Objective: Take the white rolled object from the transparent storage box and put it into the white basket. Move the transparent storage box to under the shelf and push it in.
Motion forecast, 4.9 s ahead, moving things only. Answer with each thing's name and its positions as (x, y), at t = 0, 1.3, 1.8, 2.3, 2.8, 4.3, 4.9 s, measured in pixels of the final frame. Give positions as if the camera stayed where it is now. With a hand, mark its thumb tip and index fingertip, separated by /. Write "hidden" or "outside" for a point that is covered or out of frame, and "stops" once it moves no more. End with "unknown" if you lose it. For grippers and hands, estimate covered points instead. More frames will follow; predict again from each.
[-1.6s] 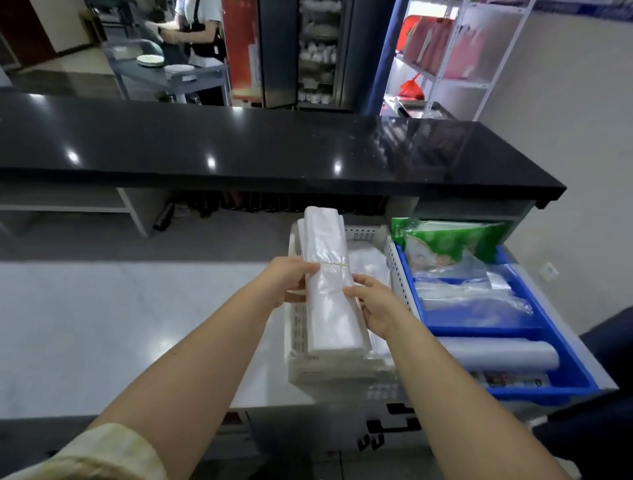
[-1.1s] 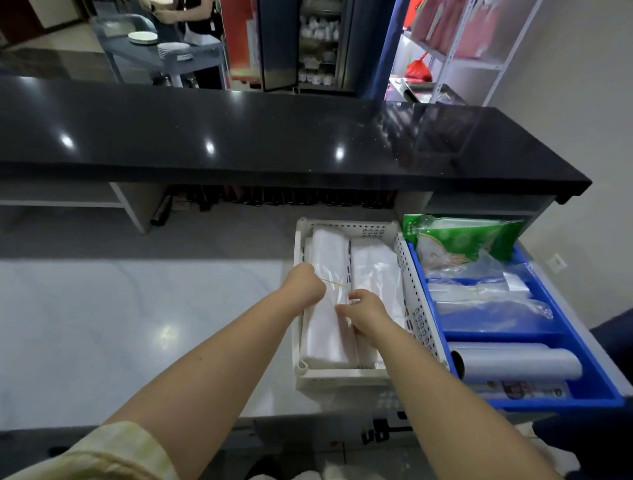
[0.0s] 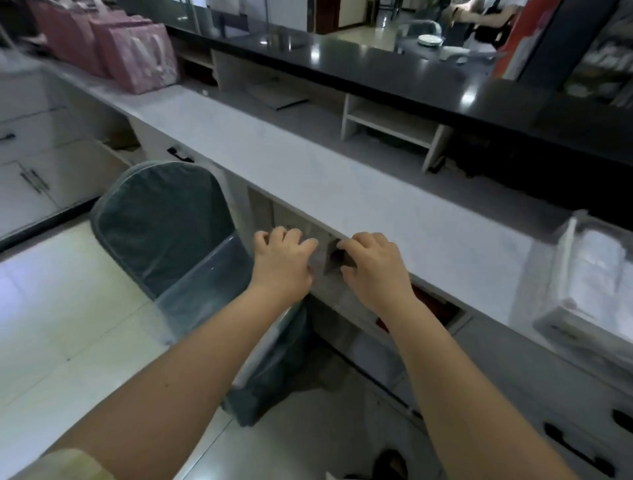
transparent storage box: (213, 297) (213, 297) (225, 304) (240, 334) outside hidden outside
left hand: (308, 267)/(312, 244) (178, 298)/(193, 283) (162, 319)/(181, 295) (167, 320)/(205, 304) outside/(370, 479) outside outside
right hand: (348, 268)/(343, 248) (215, 336)/(229, 317) (231, 368)/(266, 353) (192, 446)/(237, 441) outside unknown

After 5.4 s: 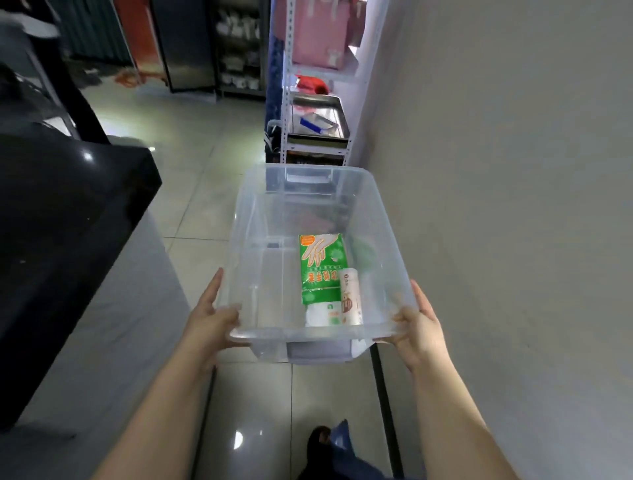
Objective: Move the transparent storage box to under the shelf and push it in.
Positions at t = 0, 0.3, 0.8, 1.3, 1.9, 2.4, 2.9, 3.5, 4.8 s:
transparent storage box: (315, 259) (299, 186) (247, 126) (208, 83) (199, 60) (217, 57) (231, 67) (239, 87) (281, 124)
left hand: (241, 310)/(225, 267) (249, 223)/(231, 194) (211, 144)/(196, 126) (180, 93)/(167, 77) (166, 59)/(161, 46) (181, 49)/(185, 40) (201, 55)/(208, 47) (219, 70)/(231, 69) (265, 100)/(267, 102)
right hand: (397, 323)/(394, 280) (370, 223)/(364, 196) (293, 134)/(297, 119) (244, 93)/(251, 86) (220, 69)/(228, 70) (226, 63)/(234, 58) (227, 67)/(235, 65) (217, 82)/(227, 89) (260, 124)/(263, 129)

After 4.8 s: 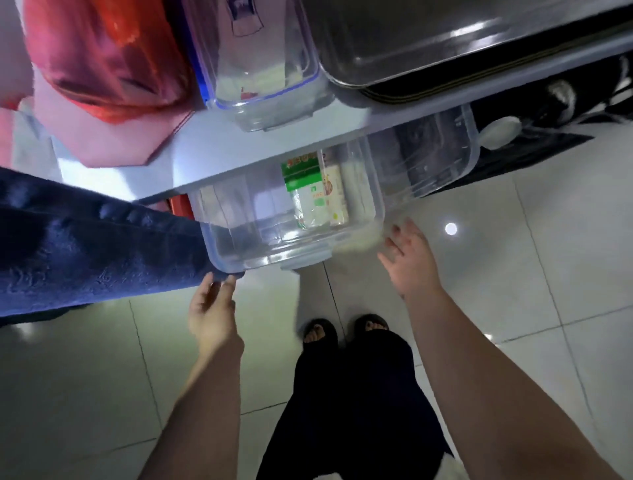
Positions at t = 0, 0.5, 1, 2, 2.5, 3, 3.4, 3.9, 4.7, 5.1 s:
transparent box lid: (423, 153) (423, 153) (401, 147) (393, 192) (395, 204) (389, 225) (367, 250) (349, 256) (282, 212) (280, 215)
left hand: (232, 278)/(218, 274) (457, 149)/(450, 152) (490, 155)/(475, 160) (411, 264)/(420, 200) (362, 273)/(361, 216) (338, 319)/(327, 254) (310, 348)/(305, 282) (267, 353)/(266, 289) (219, 277)/(210, 276) (212, 275)/(212, 269)
right hand: (401, 234)/(400, 222) (443, 222)/(423, 223) (388, 185)/(379, 179) (410, 239)/(410, 225) (430, 266)/(432, 246) (438, 307)/(442, 282) (434, 337)/(440, 317) (422, 350)/(447, 316) (364, 224)/(385, 203) (369, 229)/(387, 202)

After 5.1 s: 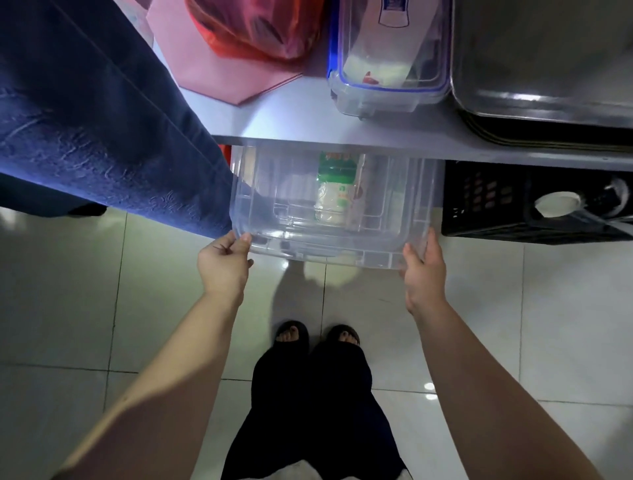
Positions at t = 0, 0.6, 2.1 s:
transparent storage box: (324, 198) (324, 198) (343, 191)
transparent box lid: (334, 203) (324, 194) (344, 187)
left hand: (247, 236)/(250, 229) (239, 219)/(245, 213) (318, 241)/(328, 223)
right hand: (406, 246)/(430, 228) (394, 229)/(415, 213) (367, 245)/(364, 227)

